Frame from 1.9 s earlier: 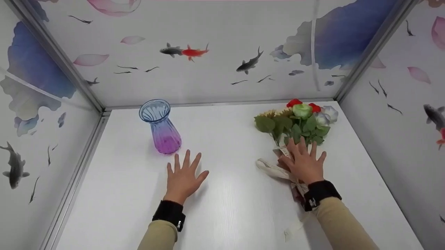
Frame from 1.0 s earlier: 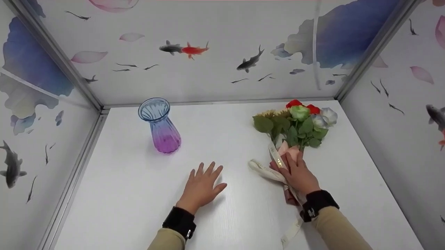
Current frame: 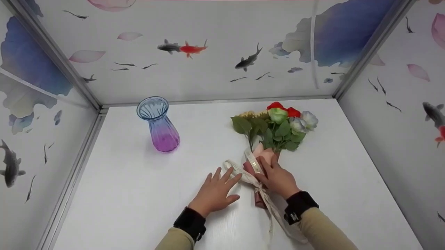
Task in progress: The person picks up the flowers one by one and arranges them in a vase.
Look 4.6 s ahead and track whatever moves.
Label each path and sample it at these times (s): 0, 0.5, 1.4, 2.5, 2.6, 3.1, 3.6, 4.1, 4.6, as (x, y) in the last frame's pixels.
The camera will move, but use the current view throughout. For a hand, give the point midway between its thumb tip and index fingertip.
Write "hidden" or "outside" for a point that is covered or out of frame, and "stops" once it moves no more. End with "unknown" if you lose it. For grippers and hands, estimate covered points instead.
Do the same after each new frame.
flower bouquet in pink paper wrap: (268, 143) (261, 143) (259, 142) (254, 133) stops
cream ribbon: (259, 184) (253, 186) (251, 184) (238, 175) (237, 174) (232, 171) stops
left hand: (243, 186) (249, 200) (255, 205) (241, 187) (240, 186) (234, 185) (237, 184) (232, 188) (223, 188)
right hand: (262, 166) (255, 167) (256, 166) (254, 170) (253, 170) (248, 180) (247, 185) (249, 186) unknown

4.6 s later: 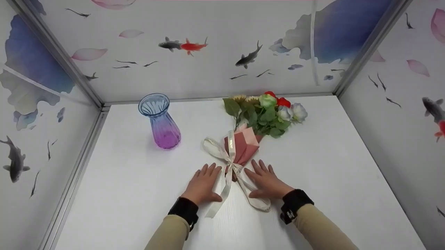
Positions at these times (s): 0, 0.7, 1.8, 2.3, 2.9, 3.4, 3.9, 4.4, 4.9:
left hand: (224, 184) (210, 181) (213, 178) stops

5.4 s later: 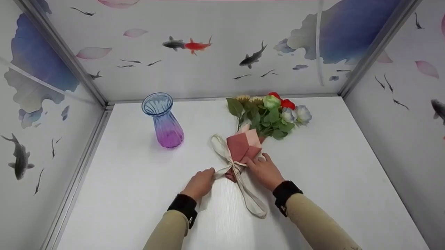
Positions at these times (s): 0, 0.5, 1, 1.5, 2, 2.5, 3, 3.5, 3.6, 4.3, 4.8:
flower bouquet in pink paper wrap: (256, 129) (256, 129) (256, 129) (256, 129) (256, 129) (256, 129) (254, 131) (251, 133) (251, 133) (248, 134) (247, 134)
cream ribbon: (232, 164) (233, 164) (234, 168) (233, 168) (232, 168) (232, 168) (229, 168) (222, 166) (222, 166) (216, 167) (215, 167)
left hand: (217, 179) (216, 179) (209, 180) (202, 180) (199, 181) (193, 180) (190, 179) (184, 179) (183, 179) (177, 178) (177, 180)
right hand: (254, 164) (256, 172) (258, 171) (261, 170) (266, 171) (270, 172) (280, 172) (291, 173) (293, 173) (309, 174) (314, 174)

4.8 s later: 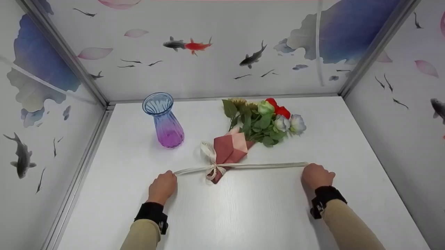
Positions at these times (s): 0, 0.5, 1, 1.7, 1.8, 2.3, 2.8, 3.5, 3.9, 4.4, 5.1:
cream ribbon: (214, 166) (214, 167) (212, 167) (209, 169) (209, 169) (211, 170) (212, 171) (212, 171) (213, 171) (217, 173) (221, 173)
left hand: (176, 179) (176, 178) (174, 178) (160, 177) (155, 177) (133, 180) (118, 183) (190, 167) (208, 174) (214, 176) (199, 175)
right hand: (312, 175) (317, 175) (326, 176) (337, 177) (338, 177) (338, 180) (340, 178) (287, 152) (250, 171) (248, 178) (257, 174)

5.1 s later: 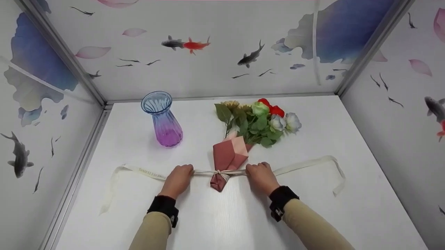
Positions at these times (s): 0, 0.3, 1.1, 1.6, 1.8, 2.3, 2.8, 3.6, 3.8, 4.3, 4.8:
cream ribbon: (218, 172) (216, 172) (215, 172) (217, 172) (218, 173) (219, 174) (222, 172) (225, 171) (224, 172) (229, 172) (233, 170)
left hand: (196, 173) (186, 173) (210, 168) (218, 173) (218, 174) (219, 176) (217, 175) (227, 172) stops
right hand: (254, 173) (256, 172) (255, 167) (239, 172) (231, 179) (227, 180) (234, 173) (233, 175) (233, 176) (238, 172) (247, 165)

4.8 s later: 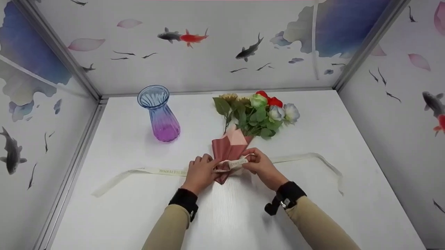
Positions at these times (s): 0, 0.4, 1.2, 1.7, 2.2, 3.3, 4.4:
right hand: (246, 160) (258, 153) (293, 139) (317, 134) (337, 131) (342, 124) (261, 136)

